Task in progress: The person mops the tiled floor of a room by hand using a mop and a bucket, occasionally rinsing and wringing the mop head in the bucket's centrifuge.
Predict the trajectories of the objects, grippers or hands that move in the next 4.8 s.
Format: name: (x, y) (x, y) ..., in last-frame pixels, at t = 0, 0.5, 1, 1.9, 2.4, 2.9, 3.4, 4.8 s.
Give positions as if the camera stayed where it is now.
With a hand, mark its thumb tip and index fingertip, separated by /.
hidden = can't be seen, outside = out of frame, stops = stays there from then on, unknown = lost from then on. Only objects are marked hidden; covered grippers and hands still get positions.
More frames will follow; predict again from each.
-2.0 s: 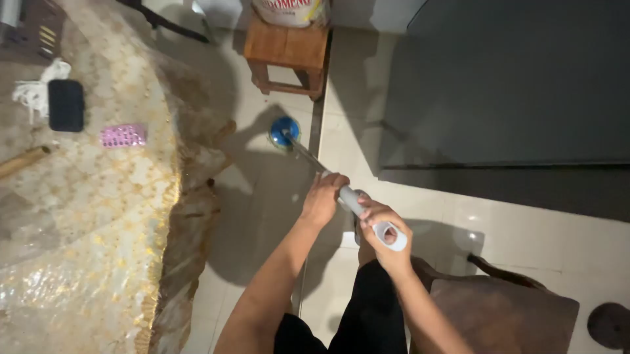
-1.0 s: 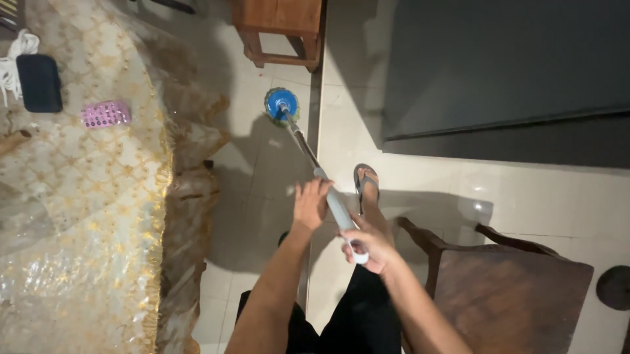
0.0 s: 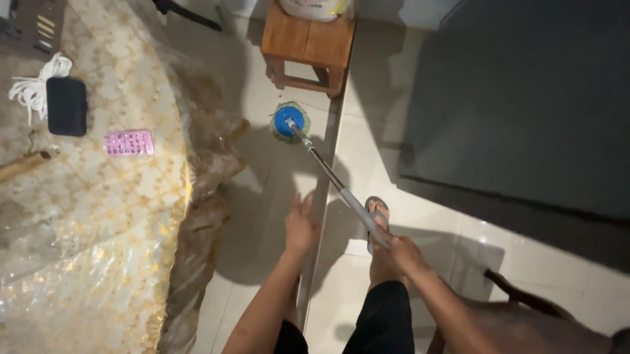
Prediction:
spin mop with blue head and grey-handled metal pole: (335, 181) (307, 146) (302, 164) (256, 142) (308, 209) (260, 185) (274, 230) (318, 233)
left hand: (315, 226)/(309, 195) (307, 211)/(291, 189) (283, 217)/(265, 194) (267, 209)/(249, 195) (274, 230)/(260, 208) (247, 260)/(235, 240) (259, 264)/(249, 241) (265, 274)/(258, 250)
right hand: (376, 242)/(373, 225) (351, 197)/(344, 177) (352, 216)/(345, 195) (289, 184)/(287, 164) (357, 261)/(350, 239) (290, 223)/(288, 204) (316, 286)/(312, 262) (365, 300)/(357, 277)

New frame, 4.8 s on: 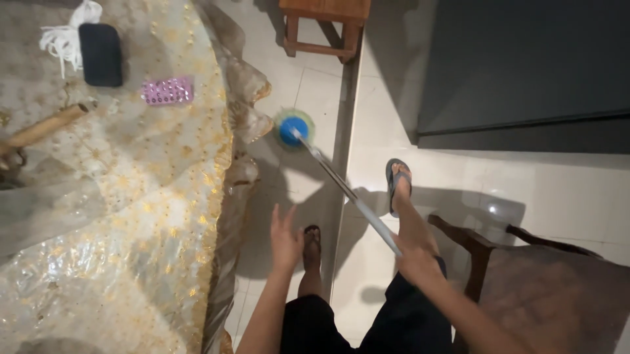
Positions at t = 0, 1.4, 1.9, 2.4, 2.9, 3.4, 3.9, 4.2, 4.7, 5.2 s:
spin mop with blue head and grey-handled metal pole: (346, 191) (273, 114) (296, 104) (313, 137) (273, 154) (328, 152) (336, 196) (330, 239) (310, 262) (288, 281)
left hand: (300, 230)/(292, 206) (296, 204)/(284, 183) (309, 202)/(298, 181) (298, 207)/(286, 185) (295, 218)/(280, 200) (284, 236)/(275, 214) (276, 257)/(271, 234) (276, 287)/(272, 264) (257, 351)/(256, 332) outside/(251, 346)
right hand: (399, 251)/(390, 230) (301, 133)/(290, 122) (338, 148)/(333, 130) (350, 180)/(343, 158) (313, 180)/(296, 168) (376, 193)/(370, 174) (361, 253)/(363, 231) (354, 298)/(357, 274) (335, 317)/(337, 295) (315, 336)/(315, 311)

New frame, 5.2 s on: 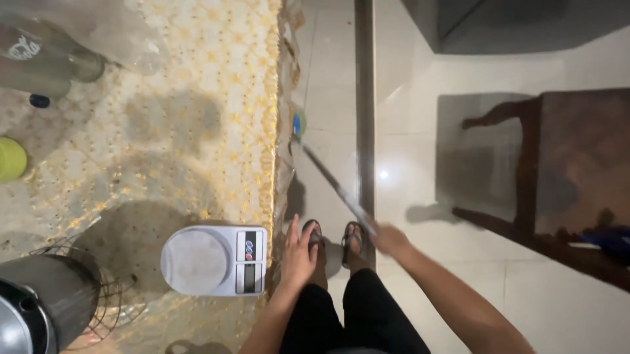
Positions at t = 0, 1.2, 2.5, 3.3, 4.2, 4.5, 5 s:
spin mop with blue head and grey-handled metal pole: (335, 185) (341, 228) (378, 281) (366, 202) (379, 195) (383, 209) (377, 143)
left hand: (314, 245)/(313, 222) (323, 297)/(314, 277) outside/(298, 335) (324, 297)/(318, 276) (331, 291)/(326, 269) (336, 287)/(330, 264) (331, 291)/(325, 268)
right hand: (370, 233)/(366, 211) (386, 270)/(374, 248) (429, 341)/(418, 314) (412, 258)/(404, 234) (421, 258)/(414, 233) (432, 277)/(425, 247) (407, 198)/(406, 174)

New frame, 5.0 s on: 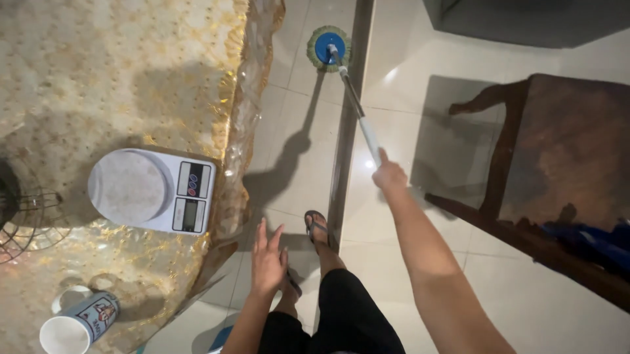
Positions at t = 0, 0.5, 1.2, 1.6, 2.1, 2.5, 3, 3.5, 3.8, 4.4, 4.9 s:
spin mop with blue head and grey-handled metal pole: (358, 110) (357, 172) (301, 142) (290, 241) (277, 298) (276, 276) (315, 303) (276, 270) (281, 262) (311, 341) outside
left hand: (284, 251)/(281, 226) (290, 241)/(290, 215) (270, 271)/(264, 249) (237, 330)/(225, 310) outside outside outside outside outside outside outside
right hand: (380, 172)/(383, 148) (375, 240)/(383, 211) (329, 197)/(329, 170) (337, 297)/(325, 262) (319, 344)/(309, 312) (318, 317)/(305, 289) outside/(354, 325) (316, 311)/(307, 282) (322, 297)/(312, 273) outside outside

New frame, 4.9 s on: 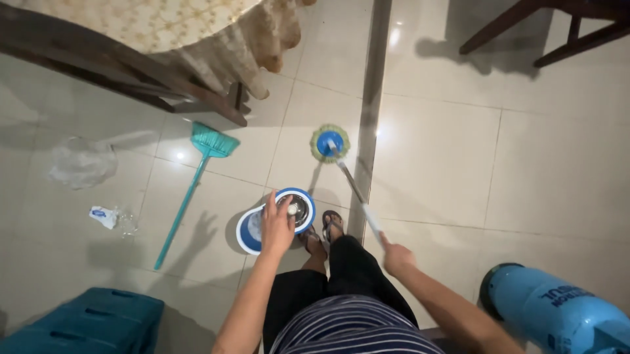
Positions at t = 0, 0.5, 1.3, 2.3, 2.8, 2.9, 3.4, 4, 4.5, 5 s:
spin mop with blue head and grey-handled metal pole: (360, 197) (368, 196) (352, 168) (305, 160) (253, 184) (239, 196) (229, 143) (189, 180) (175, 172) (173, 230)
left hand: (292, 219)/(290, 197) (297, 224)/(297, 203) (290, 231)/(287, 209) (319, 176)/(295, 154) (264, 187)/(244, 181) (252, 194)/(227, 189) (145, 269)/(96, 255) (259, 274)/(258, 251) (255, 274)/(253, 250) (187, 296)/(153, 288)
right hand: (391, 258)/(382, 230) (404, 249)/(393, 225) (368, 187)/(357, 184) (297, 188)/(291, 168) (308, 185)/(290, 160) (303, 195)/(289, 169) (247, 209)/(246, 201) (212, 253)/(217, 243) (206, 251)/(213, 241) (231, 246)/(229, 239)

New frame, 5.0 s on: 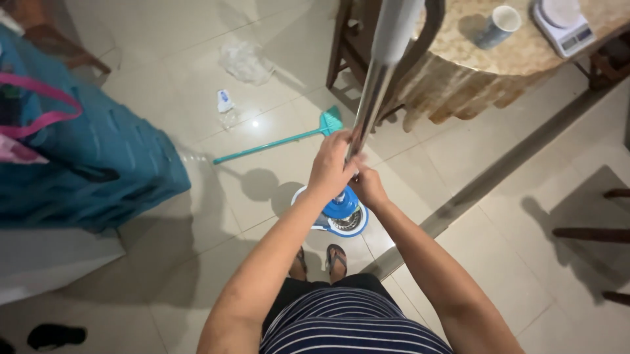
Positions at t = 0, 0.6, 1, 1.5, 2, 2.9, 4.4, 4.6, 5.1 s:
spin mop with blue head and grey-handled metal pole: (362, 128) (334, 186) (325, 186) (329, 196) (330, 190) (326, 201) (348, 198) (354, 195) (372, 194)
left hand: (366, 160)/(357, 136) (331, 200)/(329, 186) (332, 197)/(324, 185) (332, 203)/(329, 193) (345, 198)/(347, 187) (336, 209)/(340, 195) (350, 209)/(350, 197) (349, 197)/(352, 196) (359, 197)/(363, 189)
right hand: (345, 179)/(349, 174) (325, 163)/(340, 160) (310, 175)/(324, 173) (314, 189)/(324, 186) (333, 182)/(337, 187) (324, 202)/(326, 203) (361, 197)/(365, 196) (355, 204)/(361, 195) (374, 194)/(382, 189)

